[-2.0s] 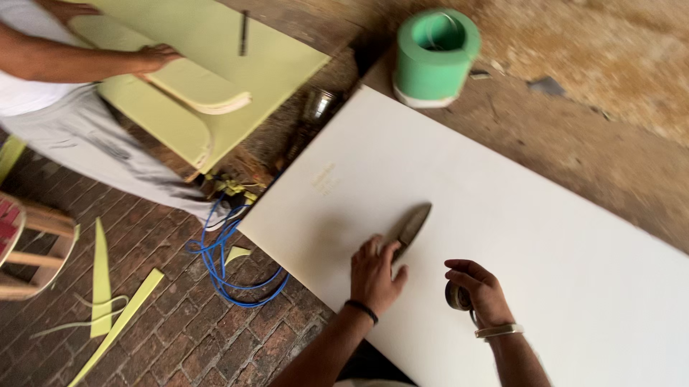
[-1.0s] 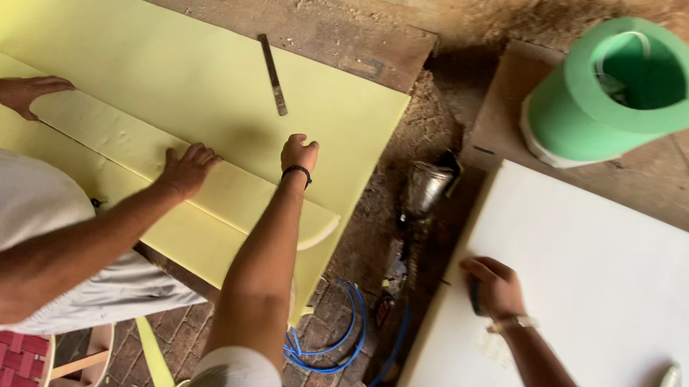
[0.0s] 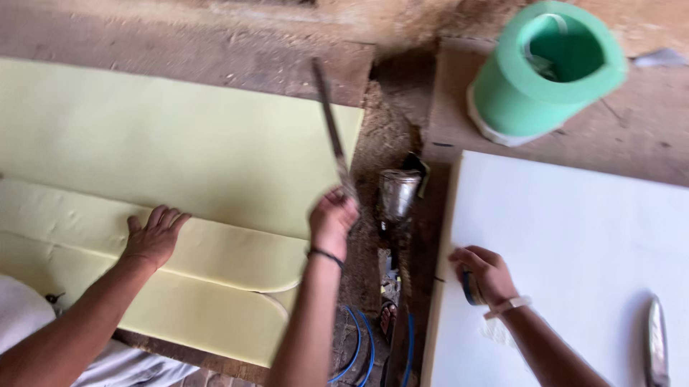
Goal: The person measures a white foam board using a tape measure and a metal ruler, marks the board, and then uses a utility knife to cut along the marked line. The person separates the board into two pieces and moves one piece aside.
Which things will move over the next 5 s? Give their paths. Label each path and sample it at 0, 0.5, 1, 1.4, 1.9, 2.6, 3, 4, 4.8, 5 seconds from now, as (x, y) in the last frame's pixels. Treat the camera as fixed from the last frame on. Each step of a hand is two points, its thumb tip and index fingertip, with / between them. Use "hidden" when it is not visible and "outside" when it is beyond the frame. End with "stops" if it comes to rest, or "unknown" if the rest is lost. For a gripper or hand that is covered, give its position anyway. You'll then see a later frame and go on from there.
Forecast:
blue tape measure: (472, 287) outside outside outside outside outside outside outside outside outside
thin metal ruler blade: (335, 138) (673, 366) outside outside outside outside outside outside outside outside
left hand: (352, 201)/(346, 188) outside/(554, 383) outside outside outside outside outside outside outside outside
right hand: (461, 250)/(451, 262) (580, 384)/(557, 375) outside outside outside outside outside outside outside outside

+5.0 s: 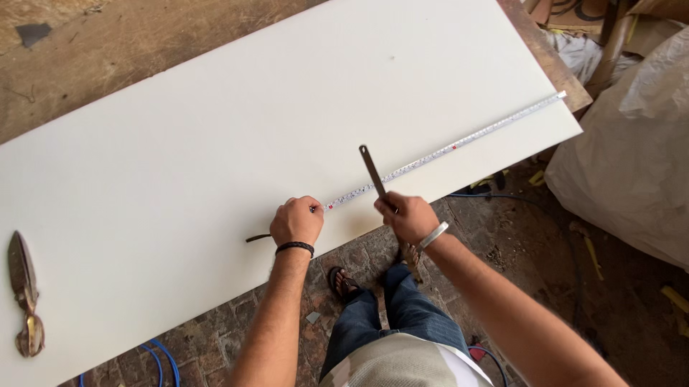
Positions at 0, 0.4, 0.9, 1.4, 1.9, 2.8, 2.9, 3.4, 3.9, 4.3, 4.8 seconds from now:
blue tape measure: (307, 213) (298, 208) (300, 211) (297, 210) (297, 211) (297, 209) (300, 211) (300, 209) (299, 180) (257, 102) (232, 69)
thin metal ruler blade: (390, 211) (403, 239) (398, 257) (387, 257) (388, 256) (387, 256) (397, 269) (393, 260) (413, 256) (396, 207) (351, 140)
left hand: (319, 206)/(318, 208) (311, 205)/(312, 207) (312, 204)/(309, 205) (311, 203)/(309, 204) (311, 202)/(309, 203) (312, 202)/(311, 204) (313, 203)/(312, 204) (314, 202)/(313, 203) (308, 175)/(310, 176) (263, 97)/(268, 101) (244, 66)/(244, 69)
right hand: (379, 205)/(380, 208) (389, 223)/(389, 215) (385, 238)/(384, 207) (374, 233)/(371, 207) (374, 231)/(370, 206) (377, 229)/(378, 210) (377, 229)/(377, 211) (381, 231)/(382, 213) (396, 228)/(400, 206) (375, 174)/(380, 156) (332, 116)/(333, 103)

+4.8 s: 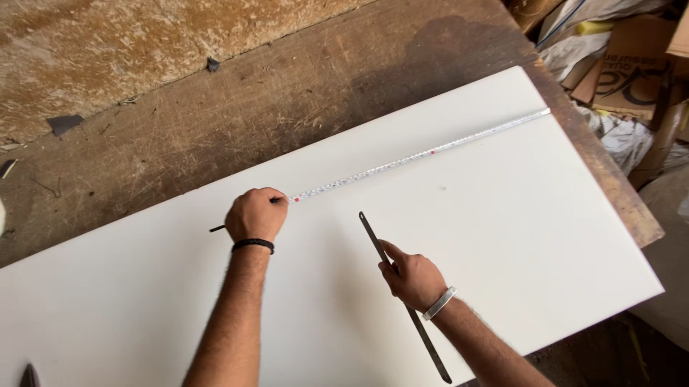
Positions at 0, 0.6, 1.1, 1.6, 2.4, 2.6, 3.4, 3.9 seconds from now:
blue tape measure: (269, 203) (293, 223) (291, 225) (289, 226) (292, 227) (289, 224) (295, 228) (300, 233)
thin metal ruler blade: (404, 296) (395, 288) (391, 282) (385, 275) (385, 274) (385, 281) (414, 291) (410, 291)
left hand: (282, 200)/(282, 202) (303, 216)/(301, 216) (304, 216)/(302, 217) (306, 217)/(302, 217) (304, 218)/(303, 217) (304, 216)/(303, 216) (306, 219)/(305, 219) (308, 224)/(308, 225)
right hand: (382, 265)/(380, 242) (376, 260)/(375, 236) (377, 253)/(374, 228) (371, 247)/(366, 224) (369, 245)/(363, 224) (368, 246)/(364, 224) (393, 263)/(396, 242) (390, 263)/(391, 243)

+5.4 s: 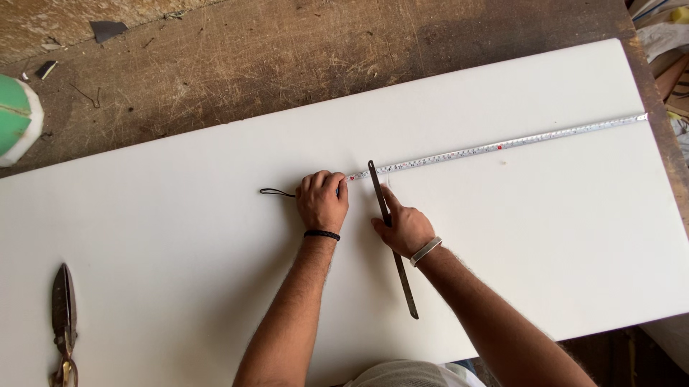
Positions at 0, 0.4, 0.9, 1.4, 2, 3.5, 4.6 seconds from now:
blue tape measure: (328, 187) (323, 192) (196, 253) (159, 255) (257, 263) hidden hidden
thin metal ruler blade: (393, 239) (391, 239) (374, 235) (337, 282) outside outside outside
left hand: (343, 179)/(341, 179) (342, 179)/(341, 177) (230, 222)/(228, 221) (209, 223)/(209, 220) (280, 239)/(271, 220) outside outside
right hand: (377, 222)/(388, 185) (377, 222)/(377, 202) (355, 218)/(356, 211) (326, 274)/(327, 272) outside outside outside

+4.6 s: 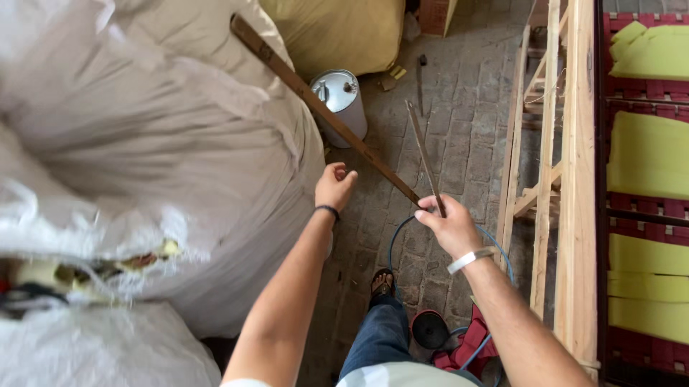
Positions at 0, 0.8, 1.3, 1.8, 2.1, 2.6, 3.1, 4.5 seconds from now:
thin metal ruler blade: (428, 172) (429, 178) (362, 248) outside outside outside outside outside
long wooden straightedge: (332, 118) (347, 148) (251, 247) outside outside outside outside outside
left hand: (352, 171)/(338, 163) (338, 144)/(338, 136) (232, 241)/(243, 237) outside outside outside outside outside
right hand: (418, 214)/(421, 205) (419, 208)/(420, 204) (364, 269)/(366, 243) outside outside outside outside outside

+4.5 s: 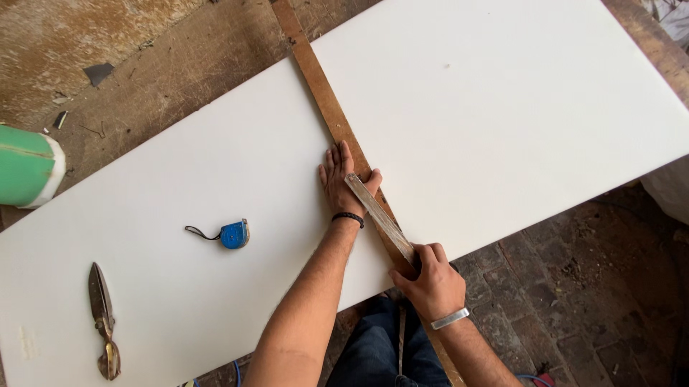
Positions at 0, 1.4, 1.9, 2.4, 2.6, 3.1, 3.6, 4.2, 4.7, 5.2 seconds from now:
thin metal ruler blade: (394, 233) (435, 179) (431, 181) (434, 182) (433, 183) (433, 179) (432, 180) (441, 154) (353, 37) (351, 42)
long wooden straightedge: (368, 188) (379, 203) (380, 205) (384, 213) (383, 214) (384, 213) (384, 217) (364, 183) (345, 144) (338, 140)
left hand: (375, 169)/(340, 139) (381, 173)/(349, 146) (377, 171)/(348, 146) (417, 247)/(385, 207) (417, 247)/(384, 206) (415, 246)/(383, 207) (416, 245)/(382, 206) (362, 177)/(348, 159) (348, 126)/(319, 99) (350, 129)/(307, 100)
right hand: (392, 272)/(416, 249) (423, 219)/(435, 216) (418, 225)/(432, 216) (416, 226)/(431, 216) (418, 228)/(432, 218) (417, 226)/(431, 216) (416, 225)/(431, 214) (413, 201)/(432, 190) (342, 89)/(363, 82) (339, 89)/(356, 85)

